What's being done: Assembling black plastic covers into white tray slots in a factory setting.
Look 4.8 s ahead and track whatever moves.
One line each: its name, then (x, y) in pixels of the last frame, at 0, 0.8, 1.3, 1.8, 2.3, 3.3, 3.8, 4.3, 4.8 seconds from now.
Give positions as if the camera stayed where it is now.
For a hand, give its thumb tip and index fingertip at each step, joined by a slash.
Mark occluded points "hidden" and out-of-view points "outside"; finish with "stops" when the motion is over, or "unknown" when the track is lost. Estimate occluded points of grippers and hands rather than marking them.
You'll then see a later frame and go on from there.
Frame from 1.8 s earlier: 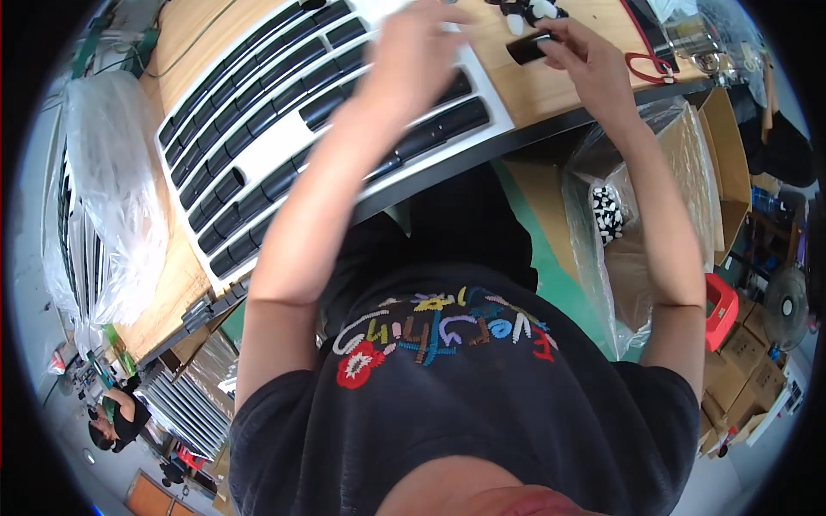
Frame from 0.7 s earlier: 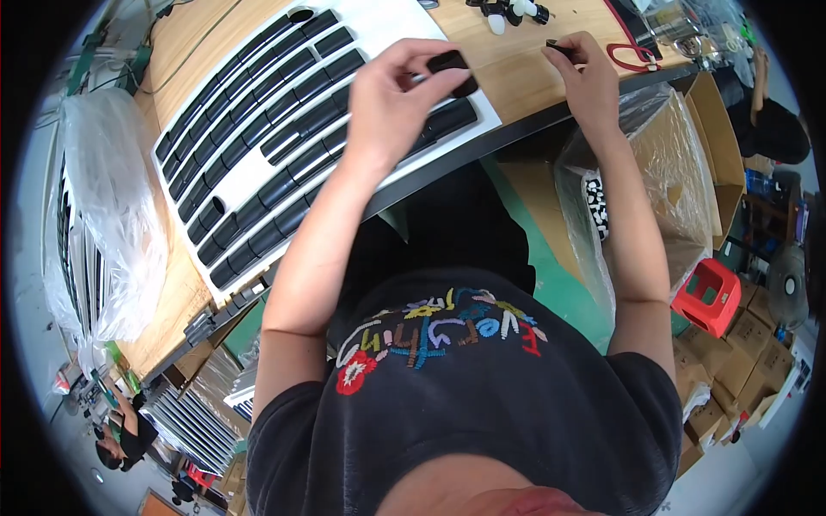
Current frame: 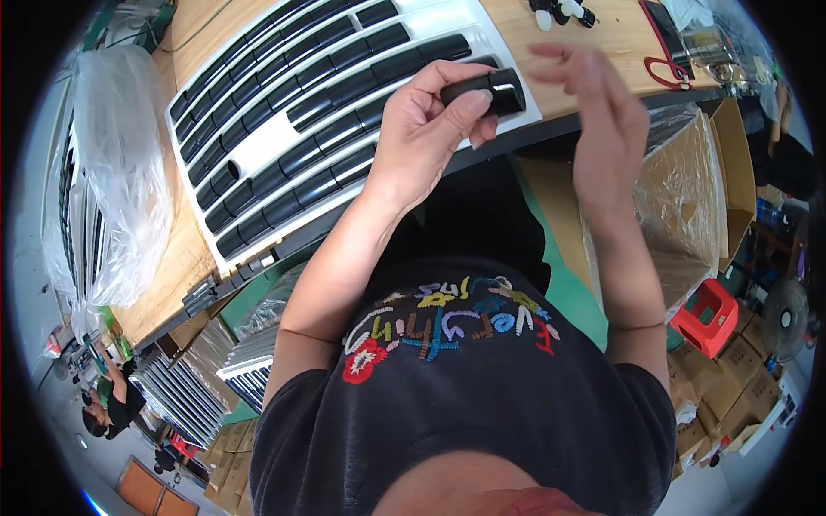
black plastic cover: (470, 93) (436, 102) (491, 42) (469, 45) (469, 45) (469, 45) hidden hidden hidden
black plastic cover: (217, 184) (217, 184) (234, 160) (374, 92) (433, 122) (525, 39) (515, 31) (465, 42) (465, 42)
black plastic cover: hidden hidden hidden (211, 193) (211, 193) (220, 174) (224, 166) (405, 109) (425, 94)
black and white insert: hidden hidden hidden (571, 29) (475, 119) hidden hidden hidden hidden
black and white insert: hidden hidden hidden hidden hidden hidden hidden (554, 6) (481, 63)
left hand: (478, 90)/(486, 68) (398, 130)/(391, 108) (230, 164)/(231, 156) (378, 95)/(387, 69) (452, 119)/(451, 101) (246, 155)/(256, 122) (232, 159)/(220, 150) (391, 108)/(402, 84) (435, 89)/(435, 73)
right hand: (578, 61)/(543, 69) (475, 74)/(476, 60) (488, 24)/(510, 28) (564, 21)/(570, 24) (469, 94)/(475, 96) (539, 25)/(553, 21) (529, 17)/(537, 18) outside (507, 62)/(503, 62)

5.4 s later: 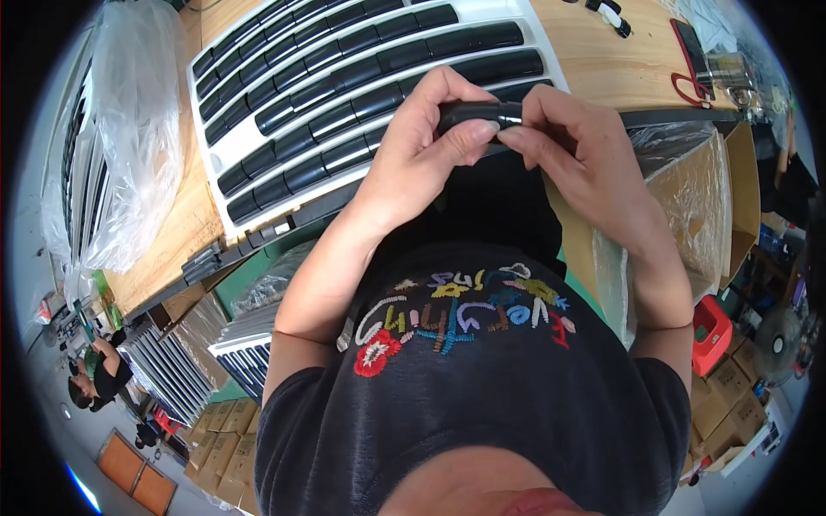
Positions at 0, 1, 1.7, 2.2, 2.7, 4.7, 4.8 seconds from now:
black plastic cover: (467, 117) (501, 34) (484, 34) (471, 35) stops
black plastic cover: (435, 17) (443, 8) (551, 52) (627, 65) (620, 48) (514, 26) (511, 26)
left hand: (491, 122)/(488, 108) (441, 6)/outside (554, 51)/(549, 34) (564, 55)/(560, 30) (565, 62)/(564, 49) (397, 10)/(412, 6) (392, 15)/(405, 9)
right hand: (512, 137)/(543, 144) (520, 27)/(529, 36) (601, 53)/(608, 37) (639, 73)/(640, 59) (629, 51)/(633, 39) (537, 17)/(541, 19) (534, 17)/(543, 17)

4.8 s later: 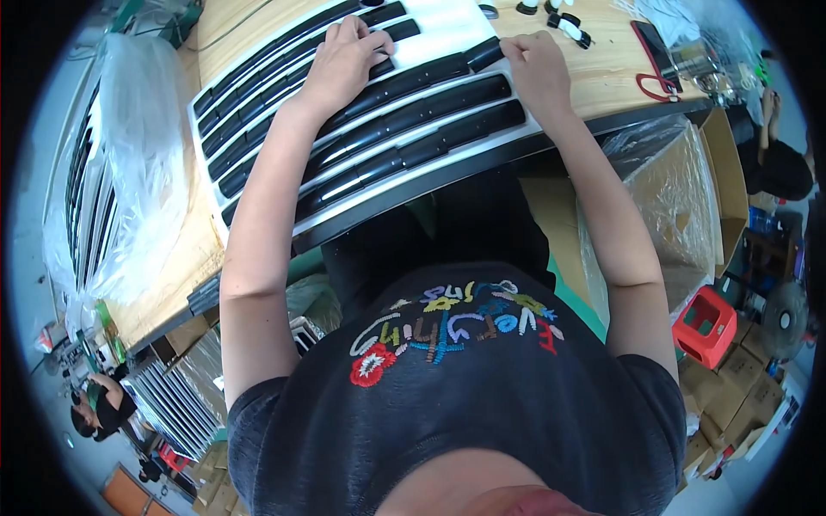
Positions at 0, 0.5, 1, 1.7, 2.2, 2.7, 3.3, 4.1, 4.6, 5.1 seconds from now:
black plastic cover: (381, 67) (389, 59) (380, 45) (417, 63) (411, 59) (425, 84) (452, 144) (428, 143) (408, 139) (432, 185)
black and white insert: hidden hidden (530, 7) (530, 7) (537, 6) (498, 77) (492, 147) (464, 130) (439, 127) (462, 184)
left hand: (376, 53)/(387, 47) (389, 58)/(392, 50) (383, 47)/(381, 28) (427, 64)/(428, 55) (420, 53)/(417, 44) (428, 84)/(431, 69) (459, 126)/(470, 125) (443, 135)/(450, 130) (419, 131)/(416, 122) (460, 178)/(460, 167)
right hand: (504, 44)/(512, 42) (507, 49)/(517, 54) (507, 35)/(513, 39) (499, 47)/(510, 56) outside/(545, 1) (501, 80)/(495, 74) (497, 9)/(423, 71) (443, 78)/(434, 72) (462, 136)/(458, 110) (443, 77)/(378, 131)

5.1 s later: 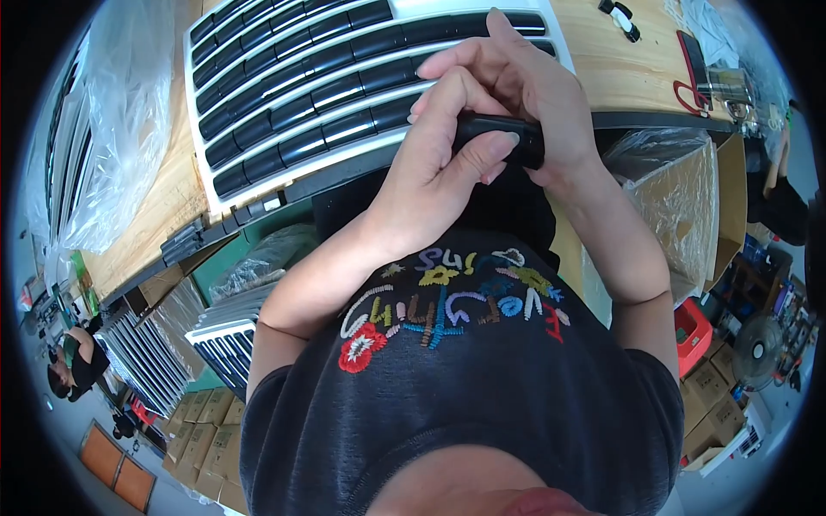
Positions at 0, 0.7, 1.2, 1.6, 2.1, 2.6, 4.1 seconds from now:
black plastic cover: (493, 138) (488, 3) outside stops
black plastic cover: (370, 13) (382, 2) outside (425, 31) (458, 89) (440, 64) outside
black plastic cover: (330, 26) (330, 26) (330, 26) (330, 26) (330, 26) (330, 26) (458, 58)
black and white insert: hidden outside outside (483, 16) (501, 87) hidden hidden
left hand: (505, 137)/(504, 125) (427, 18)/(433, 3) (396, 3)/outside (448, 33)/(442, 13) (464, 86)/(479, 73) (438, 66)/(447, 58) (445, 37)/(475, 39)
right hand: (535, 16)/(421, 64) outside outside (515, 19)/(507, 20) outside/(424, 11) (447, 21)/(432, 35) (530, 53)/(532, 37)

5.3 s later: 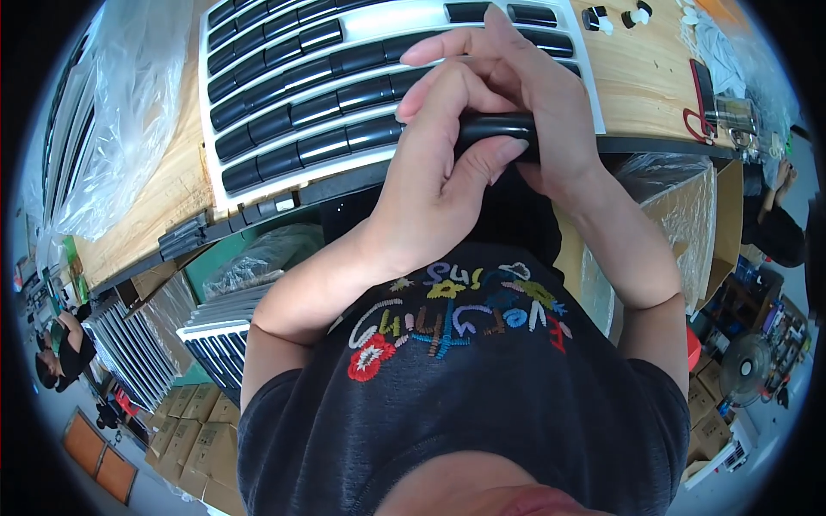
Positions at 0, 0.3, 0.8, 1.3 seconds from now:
black plastic cover: (490, 133) (418, 36) (426, 12) (426, 12)
black plastic cover: (320, 35) (320, 35) (342, 14) (449, 52)
black and white insert: (596, 19) (596, 19) (617, 14) (553, 15)
left hand: (510, 140)/(514, 113) (433, 37)/(431, 24) (341, 20)/(346, 10) (448, 53)/(456, 34)
right hand: outside/(424, 59) (453, 13)/(449, 13) (586, 10)/(590, 1) (576, 30)/(569, 22)

